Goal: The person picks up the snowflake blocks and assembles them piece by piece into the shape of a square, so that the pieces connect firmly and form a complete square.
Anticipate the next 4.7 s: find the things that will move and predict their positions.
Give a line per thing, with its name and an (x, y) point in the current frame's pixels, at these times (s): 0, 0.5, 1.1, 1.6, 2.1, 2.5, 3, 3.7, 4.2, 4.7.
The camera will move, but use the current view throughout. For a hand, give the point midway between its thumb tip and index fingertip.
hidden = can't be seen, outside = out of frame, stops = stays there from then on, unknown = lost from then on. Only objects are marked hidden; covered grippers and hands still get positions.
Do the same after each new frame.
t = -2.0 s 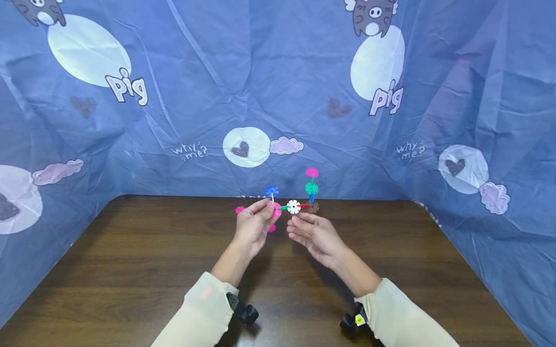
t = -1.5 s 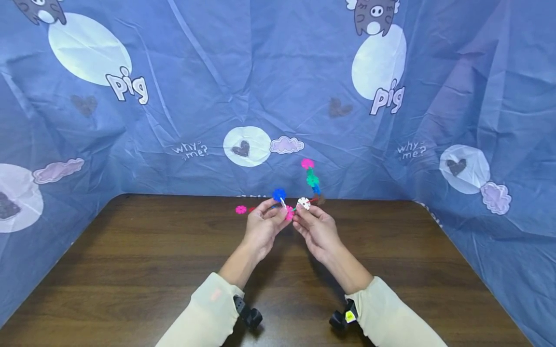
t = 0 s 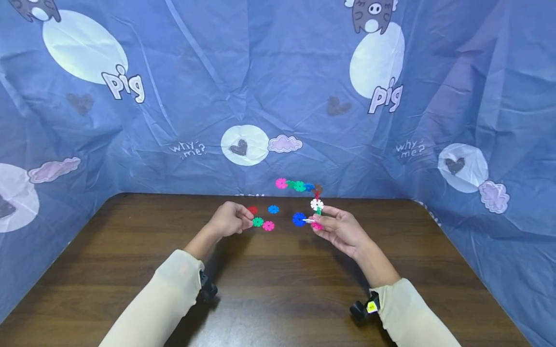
green snowflake block: (258, 222) (258, 222) (255, 222) (273, 223) (282, 219) (283, 220) (284, 220) (288, 220) (290, 224) (292, 223)
left hand: (250, 220) (254, 219) (253, 221) (271, 220) (281, 218) (283, 218) (285, 219) (290, 218) stops

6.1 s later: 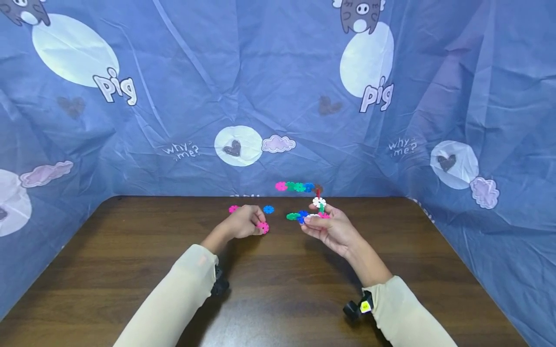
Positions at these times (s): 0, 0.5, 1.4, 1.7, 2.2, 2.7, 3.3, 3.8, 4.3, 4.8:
pink snowflake block: (263, 227) (277, 220) (284, 222) (282, 221) (283, 219) (283, 220) (283, 222) (282, 223) (284, 227) (286, 230)
red snowflake block: (247, 210) (247, 210) (247, 210) (247, 210) (247, 210) (247, 210) (249, 209) (251, 211) (261, 208) (278, 217)
left hand: (261, 226) (274, 215) (283, 215) (281, 212) (253, 208) (243, 209) (248, 208) (249, 210) (260, 206) (276, 211)

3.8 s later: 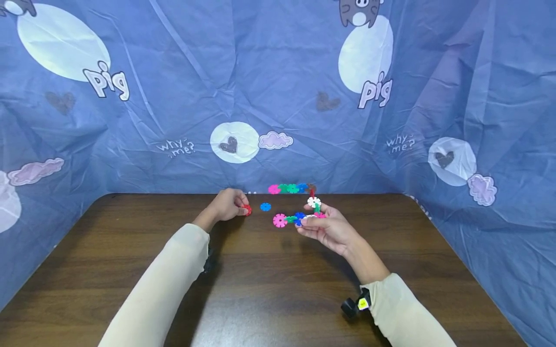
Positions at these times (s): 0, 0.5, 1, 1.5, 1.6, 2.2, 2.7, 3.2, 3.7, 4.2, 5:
multicolored snowflake block assembly: (314, 202) (311, 203) (308, 201) (307, 202) (308, 201) (305, 203) (300, 223) (295, 228) (294, 228) (290, 229) (289, 231)
green snowflake block: (291, 219) (292, 222) (294, 222) (295, 222) (295, 222) (296, 223) (299, 239) (303, 253) stops
pink snowflake block: (279, 221) (282, 225) (283, 227) (285, 228) (285, 227) (288, 230) (294, 246) (300, 261) (302, 264) stops
red snowflake block: (248, 209) (258, 205) (275, 215) (280, 219) (279, 217) (283, 221) (284, 239) (289, 256) (292, 259) (296, 262) (297, 264)
left hand: (246, 208) (257, 203) (273, 209) (277, 214) (277, 213) (280, 216) (282, 236) (285, 252) (286, 255) (291, 259) (294, 260)
right hand: (300, 212) (300, 213) (299, 209) (298, 210) (299, 209) (302, 215) (297, 227) (303, 233) (303, 260) stops

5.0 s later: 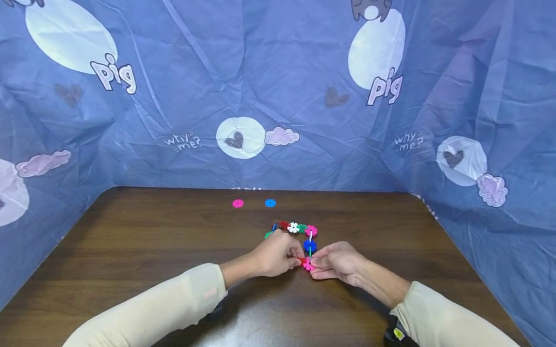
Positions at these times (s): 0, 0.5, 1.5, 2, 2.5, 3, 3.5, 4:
pink snowflake block: (238, 203) (238, 203) (238, 203) (238, 203) (238, 203) (236, 201) (260, 224) (281, 257)
left hand: (298, 256) (297, 257) (252, 205) (237, 197) (240, 200) (240, 203) (259, 222) (278, 252)

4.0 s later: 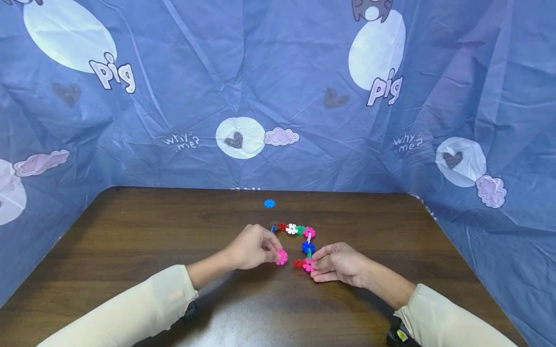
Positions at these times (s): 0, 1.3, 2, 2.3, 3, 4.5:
pink snowflake block: (281, 257) (291, 269) stops
left hand: (277, 252) (289, 260) (289, 259) (290, 259) (284, 238) (270, 202)

